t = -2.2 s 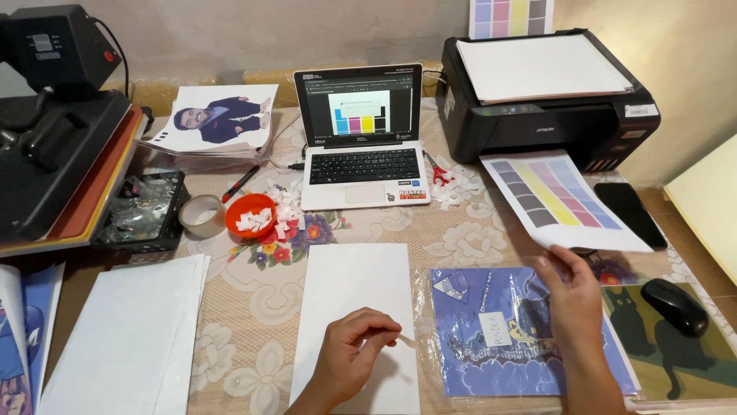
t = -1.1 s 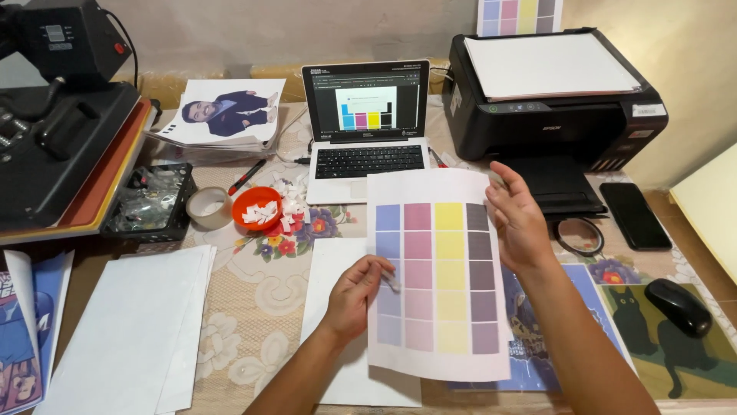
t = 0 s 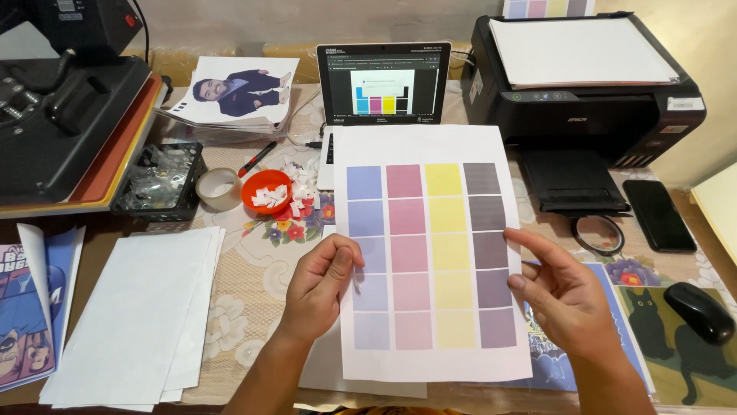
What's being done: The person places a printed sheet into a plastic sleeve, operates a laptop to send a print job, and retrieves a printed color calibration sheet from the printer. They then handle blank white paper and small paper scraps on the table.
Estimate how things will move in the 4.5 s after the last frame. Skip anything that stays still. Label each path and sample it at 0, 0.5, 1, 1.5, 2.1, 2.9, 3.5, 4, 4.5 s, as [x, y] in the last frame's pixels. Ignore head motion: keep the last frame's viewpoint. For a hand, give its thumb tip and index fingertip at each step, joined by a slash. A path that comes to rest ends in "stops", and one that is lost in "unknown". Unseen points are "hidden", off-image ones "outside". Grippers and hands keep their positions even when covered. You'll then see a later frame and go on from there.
printed color calibration sheet: [428, 254] [438, 256] [441, 248] [449, 238] [614, 34] [580, 49] stops
small white paper strip: [357, 277] [355, 280] [353, 275] [358, 280] [334, 255] [335, 256] [339, 257] [323, 232] [293, 218]
left hand: [346, 249]/[358, 268] [344, 243]/[357, 260] [338, 244]/[357, 253] [345, 252]/[363, 260] [325, 238]/[341, 246] [330, 242]/[346, 250] [331, 243]/[347, 249] [317, 212]/[328, 214] [287, 208]/[289, 207]
right hand: [514, 279]/[510, 234] [523, 274]/[517, 227] [529, 273]/[528, 221] [524, 284]/[526, 236] [625, 97]/[664, 68] [581, 73]/[613, 44] [551, 112]/[555, 105] [409, 225]/[405, 216] [388, 192]/[379, 173]

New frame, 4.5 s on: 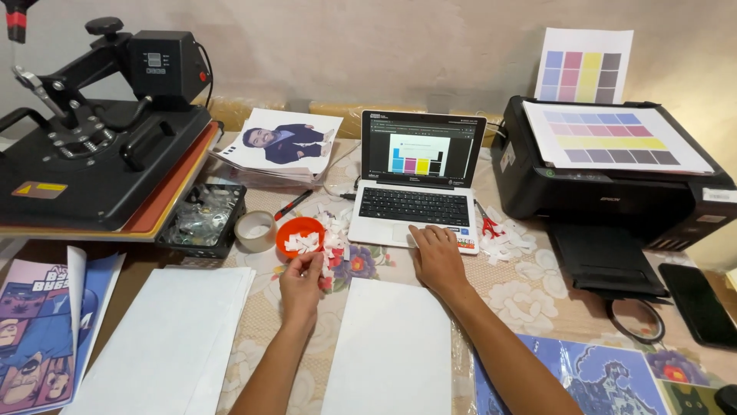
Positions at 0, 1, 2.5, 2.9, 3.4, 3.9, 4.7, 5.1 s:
small white paper strip: [324, 265] [308, 274] stops

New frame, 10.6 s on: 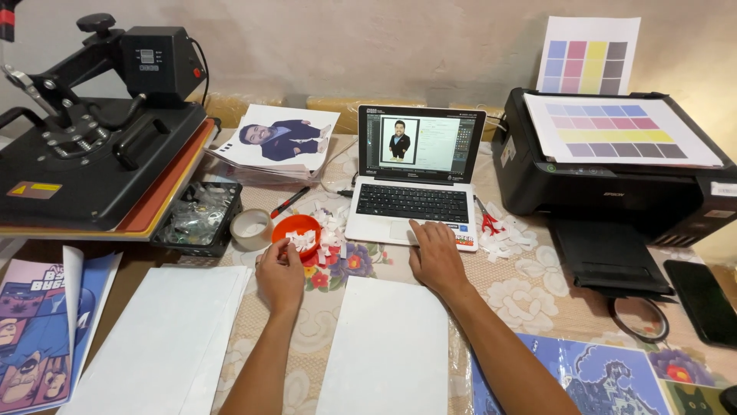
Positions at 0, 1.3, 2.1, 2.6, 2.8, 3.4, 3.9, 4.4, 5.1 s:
left hand: [293, 249]/[290, 244] [331, 262]/[325, 265] [336, 261]/[328, 268] stops

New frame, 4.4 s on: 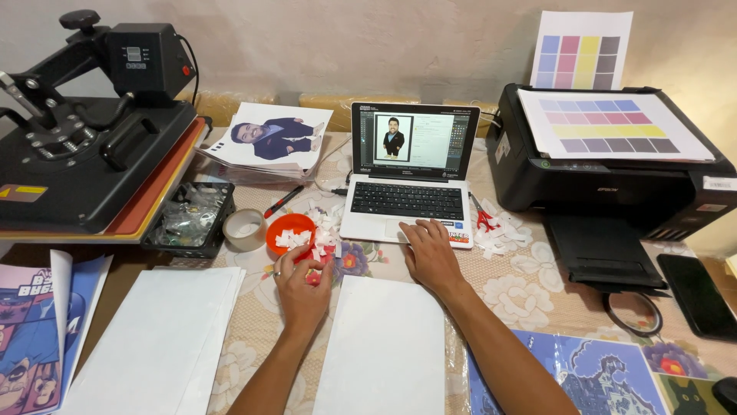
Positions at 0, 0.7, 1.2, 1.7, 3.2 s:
left hand: [331, 263]/[323, 271] [331, 263]/[324, 271] [331, 263]/[324, 271] [319, 267]/[318, 269] [341, 314]/[332, 303]
right hand: [406, 247]/[399, 226] [406, 246]/[399, 225] [406, 247]/[399, 225] [421, 221]/[420, 208] outside

